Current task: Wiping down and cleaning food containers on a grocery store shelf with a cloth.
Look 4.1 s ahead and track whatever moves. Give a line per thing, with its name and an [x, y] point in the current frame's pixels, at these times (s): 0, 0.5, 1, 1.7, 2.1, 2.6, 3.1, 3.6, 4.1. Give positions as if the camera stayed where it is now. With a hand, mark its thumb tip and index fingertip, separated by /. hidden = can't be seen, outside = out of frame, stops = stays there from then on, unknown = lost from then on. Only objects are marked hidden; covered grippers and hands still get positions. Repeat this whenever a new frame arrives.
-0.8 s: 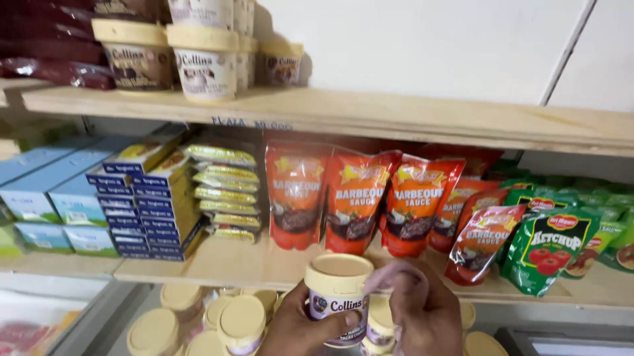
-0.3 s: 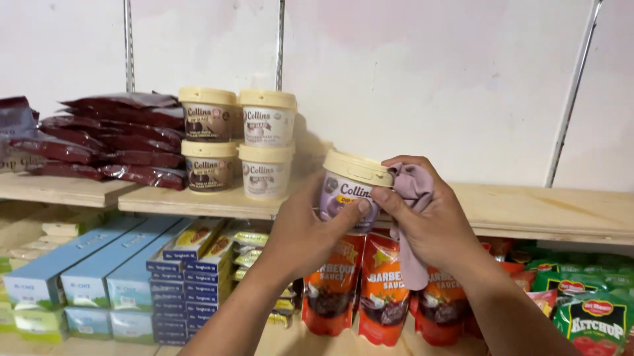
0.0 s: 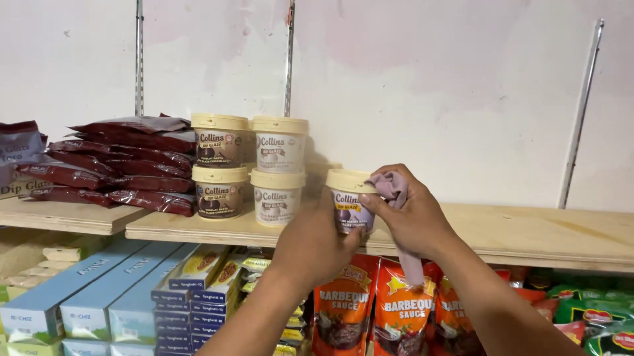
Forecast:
purple-label Collins dip glaze tub: [352, 202] [338, 185] [338, 130] [328, 139] stops
light purple cloth: [398, 206] [381, 197] [366, 145] [351, 157] [359, 180] [355, 187] [352, 172] [361, 165] [409, 264]
left hand: [357, 233]/[330, 199] [355, 220]/[316, 180] [360, 214]/[329, 191] [362, 208]/[336, 210] [364, 207]/[343, 209] [363, 209]/[340, 211] [362, 209]/[335, 211] [360, 201]/[341, 193] [397, 255]/[395, 253]
right hand: [363, 195]/[372, 183] [341, 184]/[359, 174] [341, 128]/[355, 117] [336, 135]/[340, 123] [320, 162]/[330, 153] [328, 161]/[342, 161] [321, 137]/[337, 117] [365, 131]/[372, 147] [419, 216]/[413, 233]

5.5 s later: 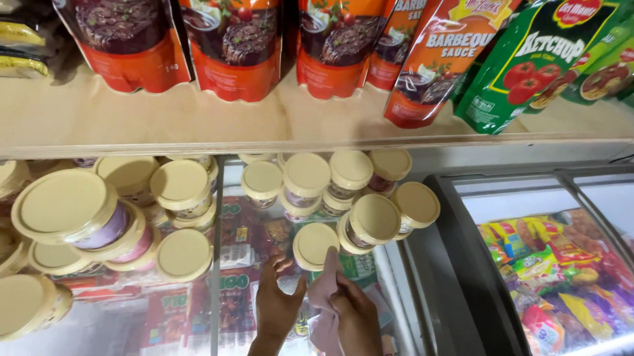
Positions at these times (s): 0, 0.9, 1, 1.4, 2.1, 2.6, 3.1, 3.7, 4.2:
light purple cloth: [324, 302] [280, 310] [278, 319] [271, 277] [260, 264] [250, 286] [243, 279] [234, 297] [238, 287]
small cream-lidded tub: [315, 248] [273, 273] [271, 274] hidden hidden hidden hidden hidden hidden
left hand: [310, 282]/[285, 251] [260, 293]/[271, 302] [257, 299]/[259, 302] [241, 254]/[238, 247] [269, 294]/[249, 269] [268, 292]/[251, 271] [271, 288]/[253, 271] [277, 302]/[258, 284] [280, 311]/[263, 285]
right hand: [335, 296]/[330, 278] [294, 287]/[285, 269] [295, 296]/[289, 270] [294, 254]/[290, 234] [258, 293]/[264, 257] [258, 290]/[256, 270] [247, 272]/[271, 230] [246, 293]/[258, 232] [249, 290]/[259, 242]

